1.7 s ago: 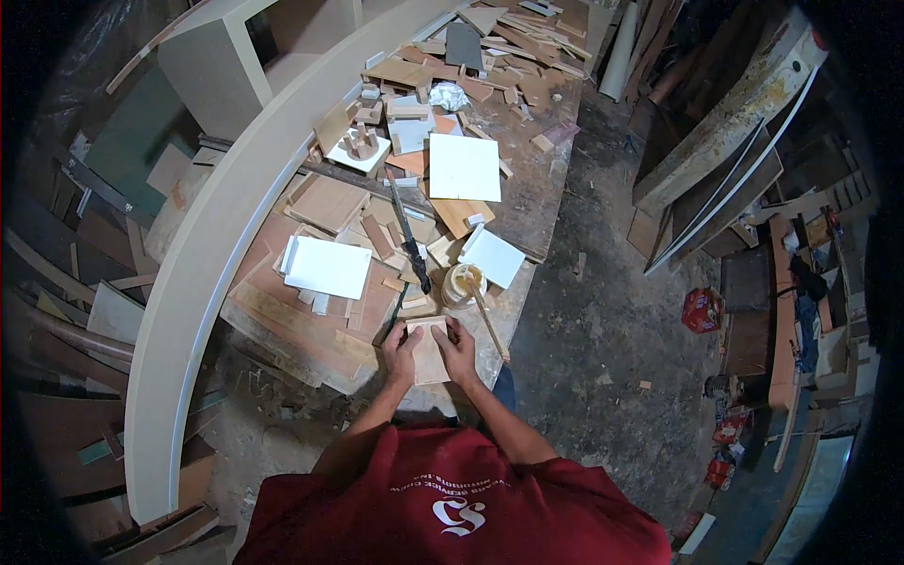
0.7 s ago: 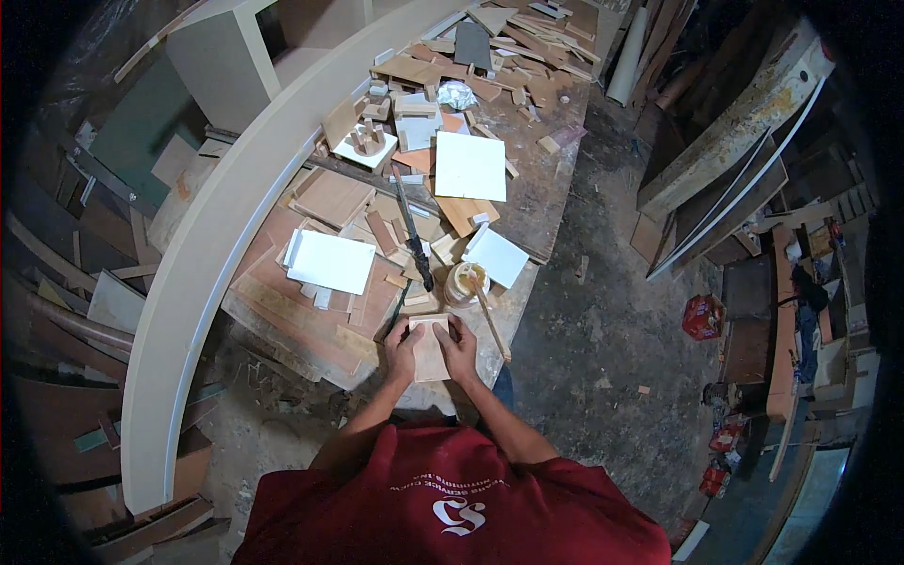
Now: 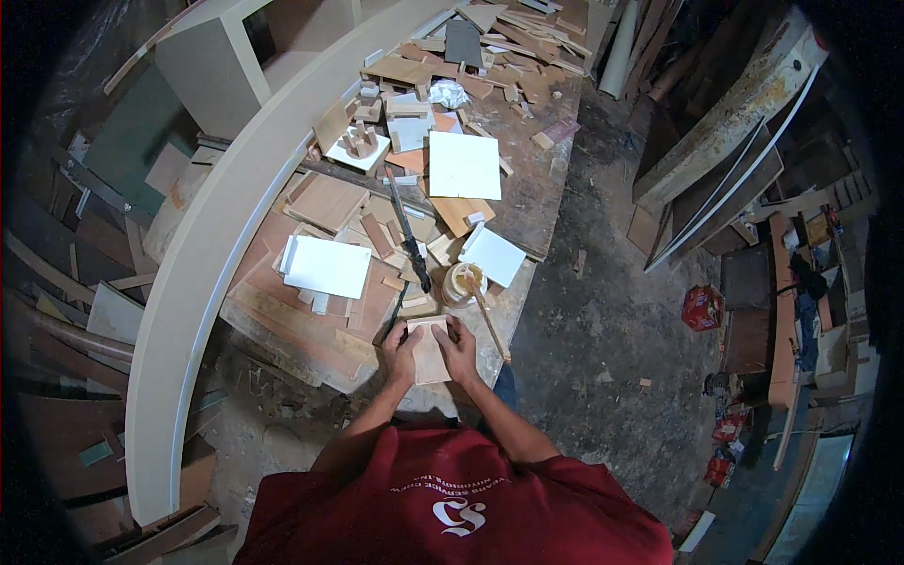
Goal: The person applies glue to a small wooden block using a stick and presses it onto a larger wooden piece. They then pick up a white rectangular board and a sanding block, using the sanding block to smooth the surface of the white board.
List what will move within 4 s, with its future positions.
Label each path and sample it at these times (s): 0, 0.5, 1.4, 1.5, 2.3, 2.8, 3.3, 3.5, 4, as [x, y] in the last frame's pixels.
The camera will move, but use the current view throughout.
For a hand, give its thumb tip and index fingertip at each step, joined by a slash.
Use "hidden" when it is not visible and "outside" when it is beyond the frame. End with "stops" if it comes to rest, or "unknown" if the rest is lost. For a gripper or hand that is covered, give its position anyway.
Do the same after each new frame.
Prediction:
small wooden bed-shaped assembly: [428, 350] [428, 351] [414, 368] [421, 375] [614, 276] [670, 233] [606, 160] [571, 140] [497, 122]
left hand: [420, 331]/[419, 323] [421, 330]/[419, 320] [372, 361]/[382, 355] [372, 365]/[381, 362] [420, 405]/[421, 402] [581, 321]/[583, 320] [571, 192]/[573, 197] [548, 171]/[548, 170] [547, 173]/[542, 173]
right hand: [436, 329]/[438, 318] [436, 329]/[439, 317] [437, 366]/[429, 378] [447, 372]/[433, 380] [635, 279]/[611, 279] [683, 241]/[669, 242] [621, 166]/[615, 172] [587, 138]/[578, 145] [510, 113]/[503, 123]

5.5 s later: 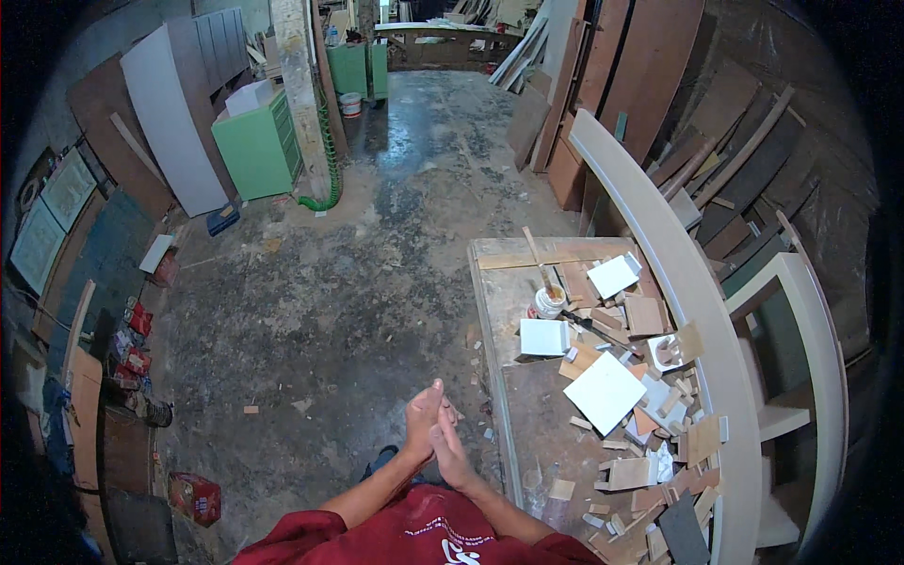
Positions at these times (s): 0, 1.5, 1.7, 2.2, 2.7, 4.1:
white rectangular board with wood-coloured back: [578, 362] [578, 362] [578, 362] [578, 357] [580, 378] [498, 468]
white square board: [605, 393] [605, 393] [605, 393] [605, 393] [609, 398] [592, 426]
tiny white-faced block: [571, 355] [571, 355] [571, 355] [571, 355] hidden [530, 430]
left hand: [439, 388]/[449, 401] [497, 343]/[499, 364] [505, 344]/[509, 361] [503, 349]/[496, 344] [516, 359]/[512, 356] [540, 438]/[544, 456]
right hand: [440, 425]/[434, 404] [462, 386]/[496, 355] [500, 385]/[505, 369] [559, 369]/[566, 368] [560, 390]/[565, 385] [480, 490]/[474, 473]

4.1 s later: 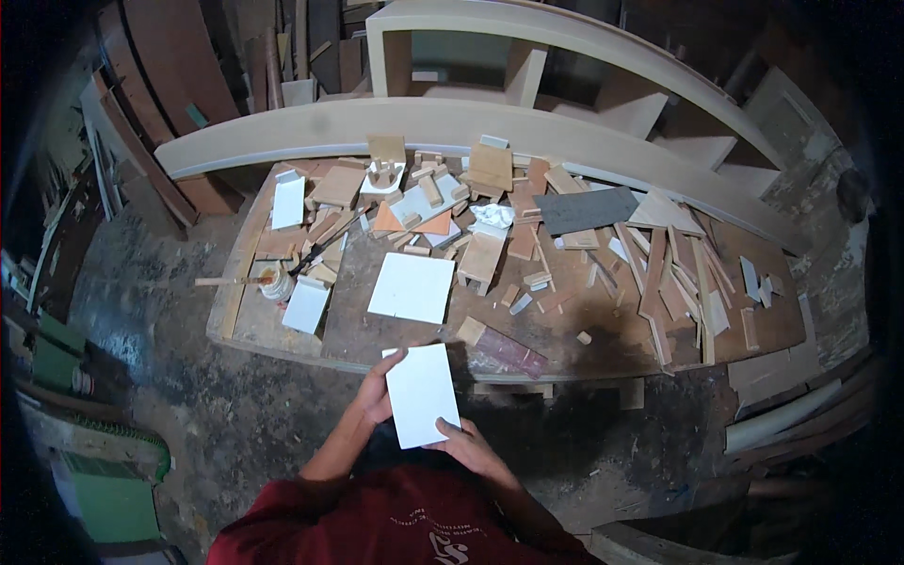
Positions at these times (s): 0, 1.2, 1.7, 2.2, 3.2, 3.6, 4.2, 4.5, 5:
white rectangular board with wood-coloured back: [422, 395] [387, 318] [365, 332] [418, 373] [452, 411] [499, 364] [464, 293] [465, 269] [517, 326]
narrow wooden strip: [552, 301] hidden hidden hidden [550, 305] [499, 300] [458, 202] [466, 167] [547, 229]
tiny white-faced block: [390, 353] [368, 294] [365, 298] [416, 335] hidden hidden hidden hidden hidden
left hand: [398, 348]/[422, 346] [382, 286]/[392, 293] [380, 299]/[378, 299] [432, 335]/[427, 339] [430, 392]/[424, 376] [477, 333]/[484, 312] [437, 238]/[467, 248] [417, 197]/[450, 204] [472, 231]/[485, 236]
right hand: [442, 418]/[425, 417] [407, 348]/[426, 340] [394, 348]/[396, 354] [438, 395]/[439, 396] [555, 320]/[555, 307] [522, 328]/[511, 309] [510, 261]/[501, 228] [528, 225]/[526, 200] [578, 259]/[584, 246]

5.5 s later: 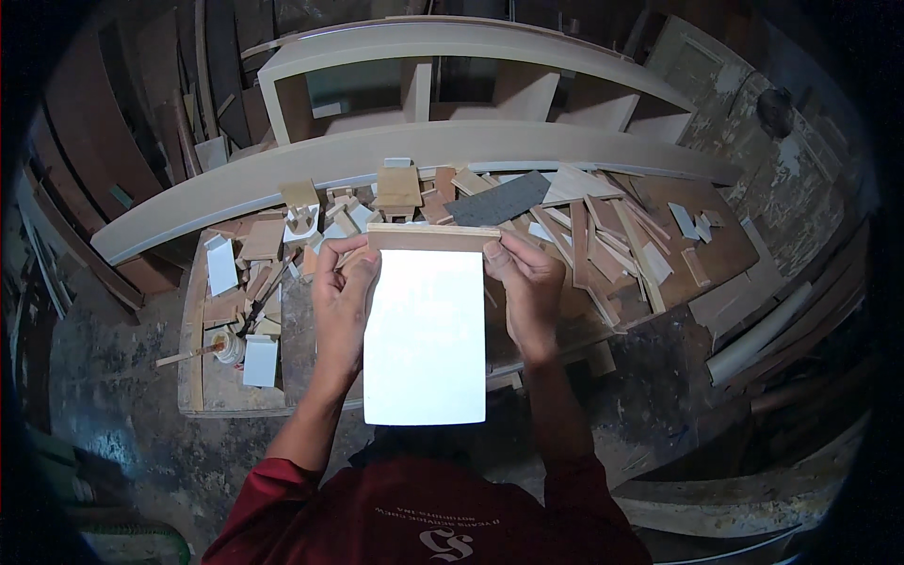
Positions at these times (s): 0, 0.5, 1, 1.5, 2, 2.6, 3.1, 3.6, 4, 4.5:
white rectangular board with wood-coloured back: [425, 336] [361, 292] [342, 252] [408, 251] [400, 317] [311, 451] [266, 552] [168, 424] [176, 323] [210, 289]
narrow wooden strip: [432, 237] [379, 210] [358, 185] [401, 178] [372, 248] [283, 362] [237, 490] [164, 439] [168, 376] [181, 442]
left hand: [373, 252]/[368, 242] [321, 228]/[323, 214] [310, 199]/[312, 191] [353, 196]/[353, 190] [334, 278]/[330, 272] [251, 444]/[248, 432] outside/[229, 564] [133, 431]/[133, 429] [150, 314]/[154, 308] [206, 260]/[217, 252]
right hand: [490, 244]/[488, 229] [440, 215]/[438, 201] [407, 192]/[409, 183] [450, 181]/[452, 170] [417, 238]/[416, 228] [321, 366]/[311, 362] [256, 510]/[239, 496] [167, 453]/[168, 451] [159, 394]/[169, 376] [169, 431]/[177, 425]

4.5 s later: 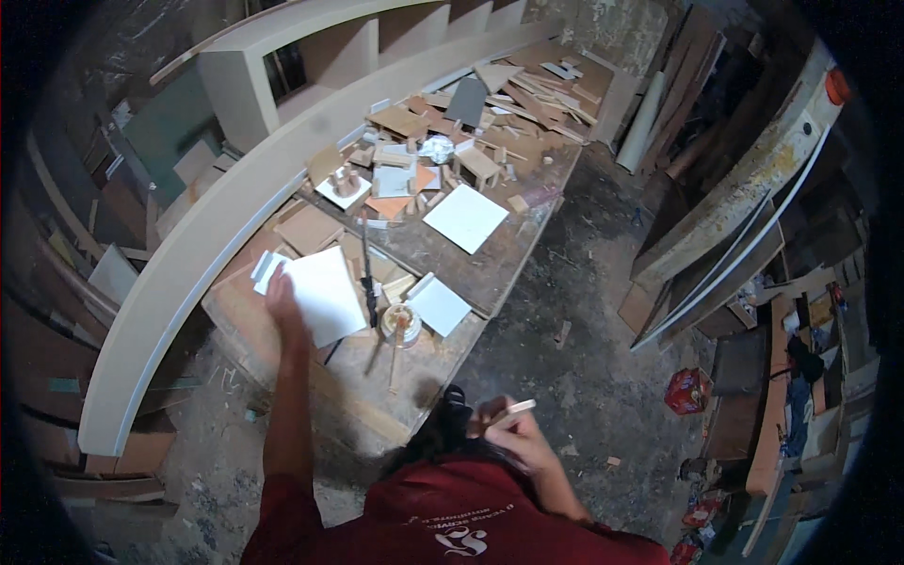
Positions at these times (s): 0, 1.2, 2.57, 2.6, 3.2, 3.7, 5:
white rectangular board with wood-coloured back: [323, 297] [353, 272] stops
narrow wooden strip: [511, 412] hidden [410, 438] [405, 436] [378, 423] [393, 416] [378, 397]
sanding block with maroon sandpaper: [534, 199] [541, 200] [403, 412] [398, 409] [372, 401] [360, 393] [367, 399]
left hand: [286, 277]/[286, 265] [295, 374]/[275, 366] [306, 381]/[296, 361] [299, 376]/[290, 358] [271, 314]/[265, 299] [334, 394]/[341, 380] [352, 408]/[364, 385]
right hand: [485, 431]/[478, 418] [523, 198]/[544, 198] [402, 453]/[420, 439] [396, 449]/[414, 435] [368, 436]/[389, 427] [384, 411]/[383, 411] [375, 399]/[404, 379]

